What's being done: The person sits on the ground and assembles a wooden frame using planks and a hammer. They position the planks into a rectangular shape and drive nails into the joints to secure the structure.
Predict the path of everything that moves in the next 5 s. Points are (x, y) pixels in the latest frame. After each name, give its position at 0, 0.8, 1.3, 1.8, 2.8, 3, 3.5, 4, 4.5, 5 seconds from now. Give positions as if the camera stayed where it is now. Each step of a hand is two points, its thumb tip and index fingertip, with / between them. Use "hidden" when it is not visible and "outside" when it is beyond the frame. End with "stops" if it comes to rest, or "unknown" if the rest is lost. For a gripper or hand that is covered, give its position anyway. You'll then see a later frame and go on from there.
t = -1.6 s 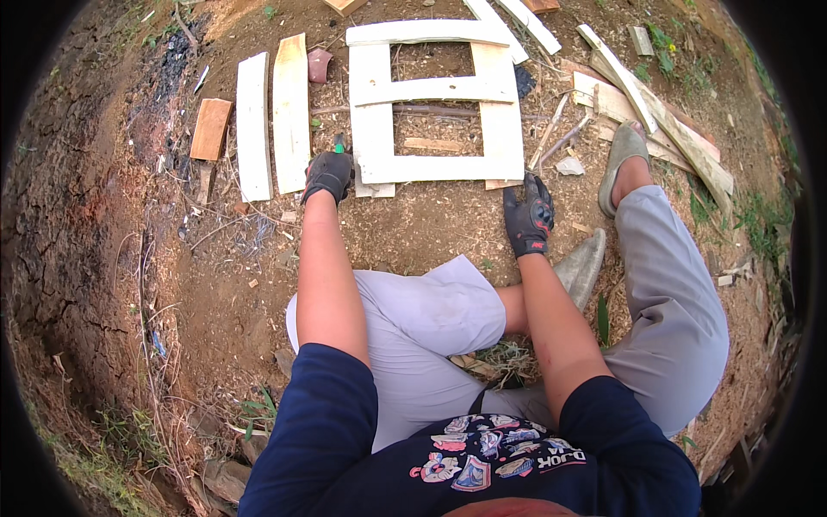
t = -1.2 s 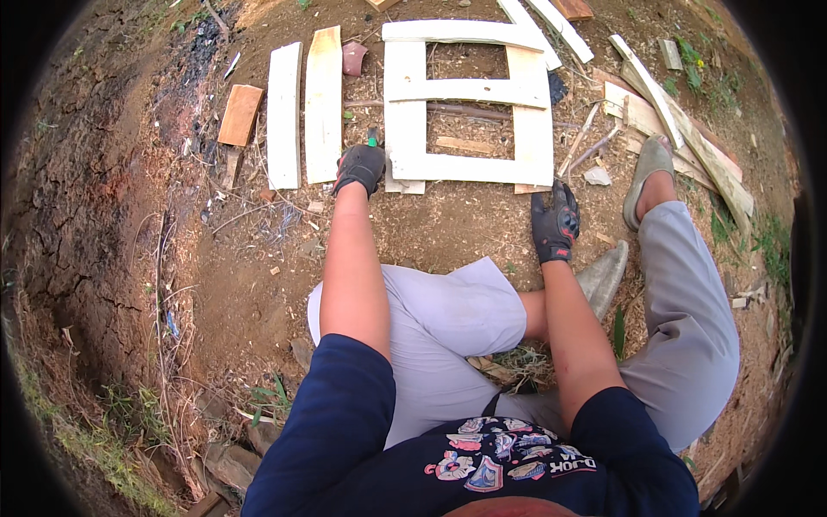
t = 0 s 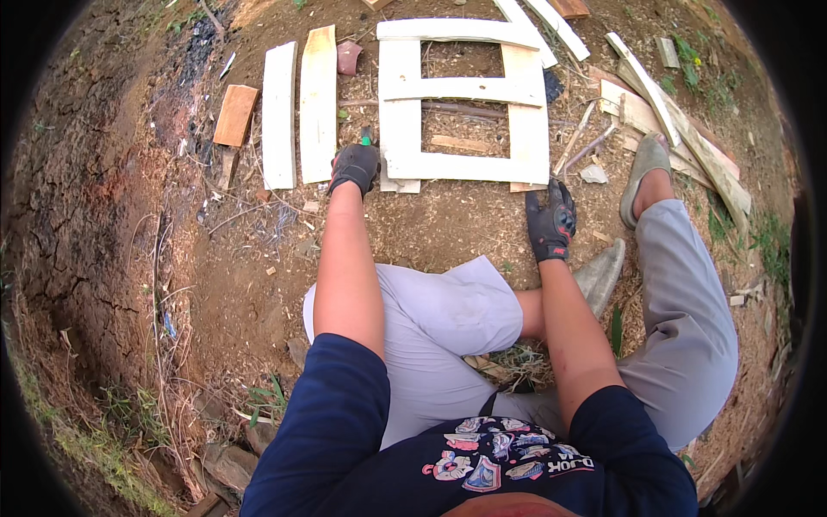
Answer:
green-handled claw hammer: (366, 142) (361, 141) (357, 136) (351, 132) (355, 139) (356, 138) (350, 137) stops
short pale wooden plank: (467, 167) (467, 167) (467, 167) (468, 96) (462, 55) (461, 55) (460, 73) (467, 115) stops
left hand: (367, 151)/(372, 159) (365, 147)/(368, 161) (361, 143)/(369, 158) (359, 134)/(360, 145) (362, 140)/(364, 148) (364, 140)/(365, 147) (359, 140)/(363, 152) (358, 135)/(368, 148) (362, 137)/(363, 139) (362, 138)/(362, 141)
right hand: (531, 192)/(553, 182) (531, 193)/(553, 181) (531, 191)/(555, 167) (486, 116)/(479, 87) (474, 62)/(460, 42) (476, 62)/(463, 42) (476, 87)/(468, 59) (486, 120)/(471, 99) (481, 125)/(463, 103) (481, 127)/(462, 103)

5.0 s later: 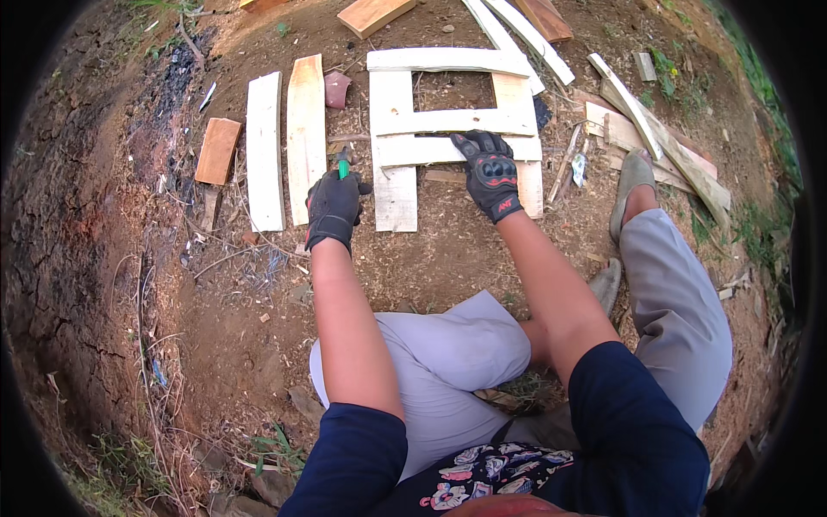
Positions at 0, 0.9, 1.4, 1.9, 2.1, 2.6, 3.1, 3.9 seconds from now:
green-handled claw hammer: (342, 169) (343, 166) (344, 164) (345, 161) (338, 161) (343, 162) (339, 164) (359, 178)
short pale wooden plank: (459, 150) (458, 150) (461, 146) (461, 164) (462, 196) (465, 210) stops
left hand: (355, 176)/(354, 179) (354, 171)/(359, 178) (352, 169)/(359, 180) (353, 166)/(361, 178) (347, 168)/(356, 178) (353, 168)/(356, 172) (348, 174)/(353, 181) (361, 184)/(368, 200)
right hand: (473, 159)/(453, 136) (474, 163)/(456, 137) (473, 161)/(459, 135) (477, 173)/(460, 154) (478, 201)/(459, 183) (476, 218)/(460, 200) (473, 214)/(456, 198) (469, 214)/(455, 198)

